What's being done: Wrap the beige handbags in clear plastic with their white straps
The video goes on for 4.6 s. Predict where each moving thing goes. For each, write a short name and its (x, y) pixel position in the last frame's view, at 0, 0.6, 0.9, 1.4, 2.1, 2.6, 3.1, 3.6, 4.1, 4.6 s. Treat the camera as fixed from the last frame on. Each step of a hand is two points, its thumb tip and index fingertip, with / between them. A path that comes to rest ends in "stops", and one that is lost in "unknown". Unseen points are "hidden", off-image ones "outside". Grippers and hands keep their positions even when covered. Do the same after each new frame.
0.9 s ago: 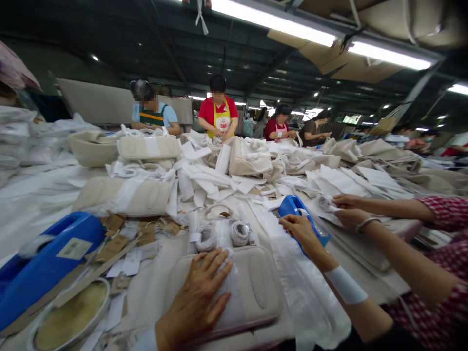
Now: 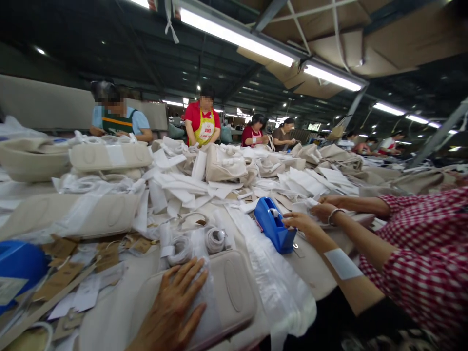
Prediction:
beige handbag with plastic band and coiled strap: (199, 297) (199, 297) (199, 297) (199, 297) (199, 297) (199, 297) (200, 303) (199, 309) (193, 338) (211, 318)
piece of clear tape: hidden (295, 241) (292, 243) (190, 239) (193, 242) hidden hidden hidden hidden hidden
left hand: (199, 300)/(210, 271) (200, 300)/(211, 271) (196, 306)/(210, 276) (199, 312)/(208, 277) (199, 313)/(207, 277) (197, 315)/(207, 276) (176, 295)/(188, 275) (161, 285)/(152, 269) (146, 315)/(130, 286) (234, 257)/(249, 249)
right hand: (282, 221)/(281, 218) (297, 244)/(295, 249) (290, 246)/(290, 248) (198, 253)/(198, 259) (192, 252)/(198, 254) (191, 230)/(191, 226) (231, 254)/(238, 243) unknown

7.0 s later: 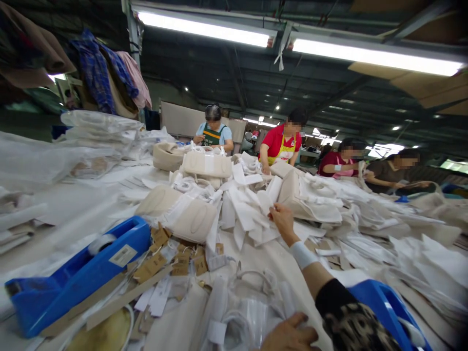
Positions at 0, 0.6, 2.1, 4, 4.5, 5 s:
beige handbag with plastic band and coiled strap: (245, 333) outside outside (247, 322) outside outside
white foam strip: (265, 207) outside outside hidden hidden hidden
right hand: (270, 210)/(267, 206) outside/(379, 343) outside unknown

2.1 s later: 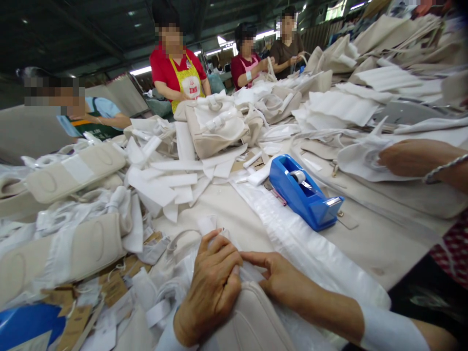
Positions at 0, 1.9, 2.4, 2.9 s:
beige handbag with plastic band and coiled strap: (234, 322) (176, 291) outside outside
left hand: (236, 266)/(244, 278) (255, 282)/(251, 274) (258, 279)/(250, 281) (263, 289)/(260, 272)

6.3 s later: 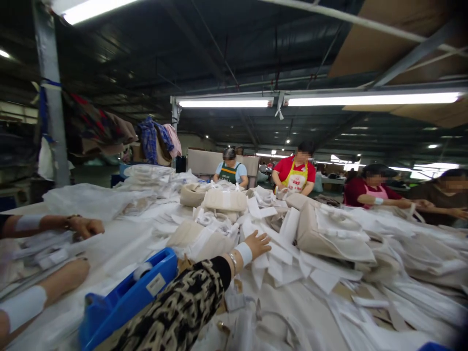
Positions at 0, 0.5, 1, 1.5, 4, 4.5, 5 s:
white foam strip: (260, 265) (234, 274) outside outside hidden hidden hidden
left hand: (260, 251)/(270, 250) (218, 298)/(232, 261) outside outside (128, 228)/(137, 243) (108, 254)/(123, 250) outside

